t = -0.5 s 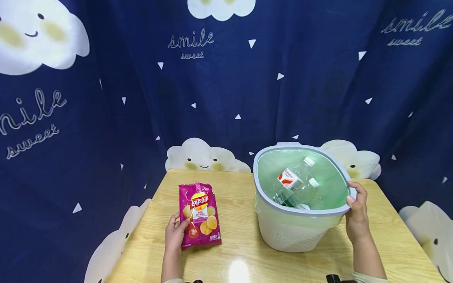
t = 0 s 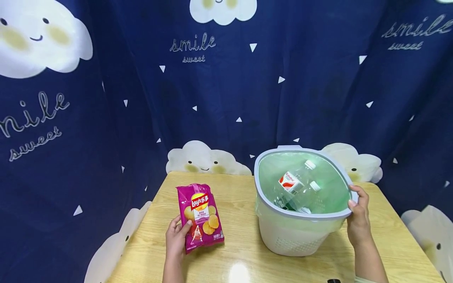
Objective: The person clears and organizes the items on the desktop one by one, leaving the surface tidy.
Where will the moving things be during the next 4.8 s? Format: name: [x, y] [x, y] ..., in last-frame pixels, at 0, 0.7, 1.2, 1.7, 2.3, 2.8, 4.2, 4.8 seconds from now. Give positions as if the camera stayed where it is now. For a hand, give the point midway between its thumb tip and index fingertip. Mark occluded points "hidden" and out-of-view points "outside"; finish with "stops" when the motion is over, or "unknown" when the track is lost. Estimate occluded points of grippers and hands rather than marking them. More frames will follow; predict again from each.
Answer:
purple Lay's chip bag: [200, 218] [208, 214] [216, 199] [220, 185] [220, 166] [221, 149] [265, 116] [284, 122]
left hand: [190, 217] [196, 214] [204, 204] [207, 192] [207, 173] [208, 156] [247, 120] [272, 122]

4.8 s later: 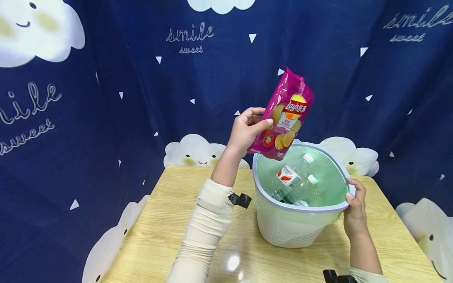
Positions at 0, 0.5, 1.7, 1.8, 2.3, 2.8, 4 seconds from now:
purple Lay's chip bag: [283, 116] [294, 131] [295, 151] [301, 148] [303, 164] [312, 193] [312, 193]
left hand: [271, 116] [287, 124] [290, 137] [290, 136] [296, 150] [298, 154] [266, 172]
right hand: [349, 187] [349, 186] [350, 186] [349, 186] [350, 185] [351, 186] [354, 202]

